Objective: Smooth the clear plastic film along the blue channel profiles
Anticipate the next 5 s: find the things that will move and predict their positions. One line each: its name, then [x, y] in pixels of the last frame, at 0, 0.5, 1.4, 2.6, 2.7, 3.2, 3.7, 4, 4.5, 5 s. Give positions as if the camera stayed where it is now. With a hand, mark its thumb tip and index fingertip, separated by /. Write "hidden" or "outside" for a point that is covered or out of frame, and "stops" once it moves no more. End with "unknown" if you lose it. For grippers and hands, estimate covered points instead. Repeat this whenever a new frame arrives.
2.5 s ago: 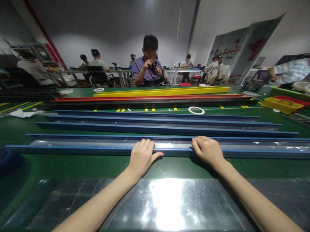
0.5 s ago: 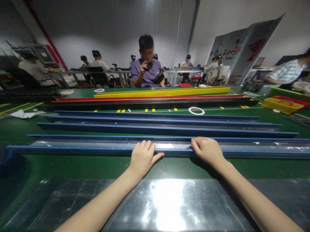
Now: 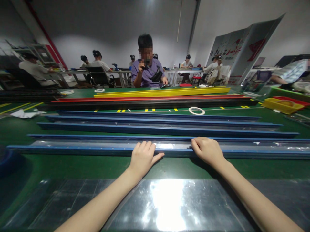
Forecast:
blue channel profile lined with clear film: [178, 148] [178, 148] [177, 147] [177, 147] [179, 147] [190, 148] stops
left hand: [162, 153]/[152, 152] [162, 153]/[152, 153] [163, 155]/[154, 151] [163, 154]/[159, 144] [164, 155]/[159, 144] [163, 155]/[152, 150] stops
right hand: [192, 140]/[196, 149] [192, 140]/[196, 149] [189, 142]/[194, 147] [169, 140]/[173, 146] [172, 140]/[177, 146] [187, 141]/[191, 148] [189, 140]/[196, 150] [187, 141]/[185, 145] [183, 148]/[179, 146] [183, 150]/[179, 147]

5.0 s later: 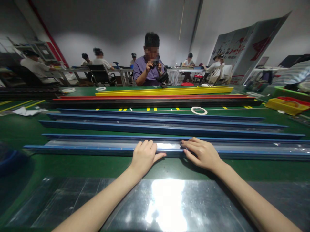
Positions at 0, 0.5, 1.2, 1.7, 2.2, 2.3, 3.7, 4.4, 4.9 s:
right hand: [185, 151]/[181, 147] [186, 151]/[181, 146] [185, 153]/[179, 145] [185, 155]/[179, 146] [185, 156]/[179, 146] [185, 156]/[179, 146] [185, 155]/[178, 145] [186, 153]/[180, 147] [205, 131]/[199, 143]

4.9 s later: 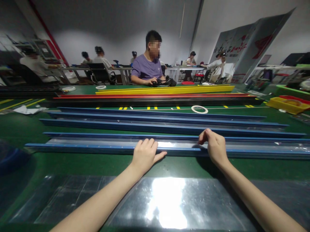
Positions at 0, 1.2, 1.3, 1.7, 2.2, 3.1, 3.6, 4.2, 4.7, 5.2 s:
blue channel profile lined with clear film: [194, 148] [195, 148] [195, 148] [199, 148] [217, 147] stops
right hand: [206, 130]/[200, 141] [172, 139]/[175, 146] [172, 139]/[175, 146] [173, 138]/[177, 145] [192, 138]/[195, 146] stops

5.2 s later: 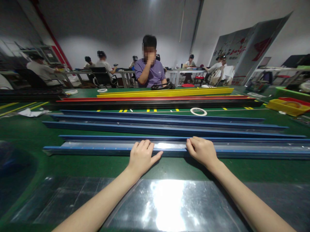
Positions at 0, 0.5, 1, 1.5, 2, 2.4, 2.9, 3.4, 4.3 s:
left hand: [161, 151]/[153, 149] [161, 151]/[156, 146] [161, 151]/[157, 146] [161, 152]/[158, 147] [161, 152]/[158, 147] [161, 152]/[157, 147] [152, 153]/[147, 148] [132, 151]/[130, 150] [132, 153]/[124, 151]
right hand: [188, 140]/[191, 148] [188, 141]/[192, 148] [184, 144]/[186, 147] [181, 146]/[180, 146] [178, 149]/[179, 149] [178, 147]/[178, 148] [169, 146]/[170, 146] [155, 143]/[160, 147] [157, 140]/[161, 146]

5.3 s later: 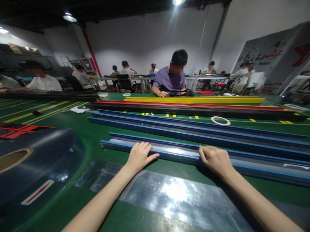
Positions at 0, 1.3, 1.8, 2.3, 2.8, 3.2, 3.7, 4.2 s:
blue channel profile lined with clear film: [259, 167] [231, 164] [225, 160] stops
left hand: [158, 154]/[151, 152] [145, 152]/[139, 151] [145, 153]/[141, 150] [139, 146]/[139, 144] [138, 146]/[139, 145] [138, 146]/[137, 145] [133, 143]/[134, 144] [123, 139]/[126, 141]
right hand: [199, 148]/[204, 156] [160, 154]/[162, 154] [153, 158]/[154, 150] [153, 159]/[155, 151] [153, 159]/[155, 151] [153, 159]/[155, 151] [153, 159]/[155, 151] [155, 157]/[156, 152]

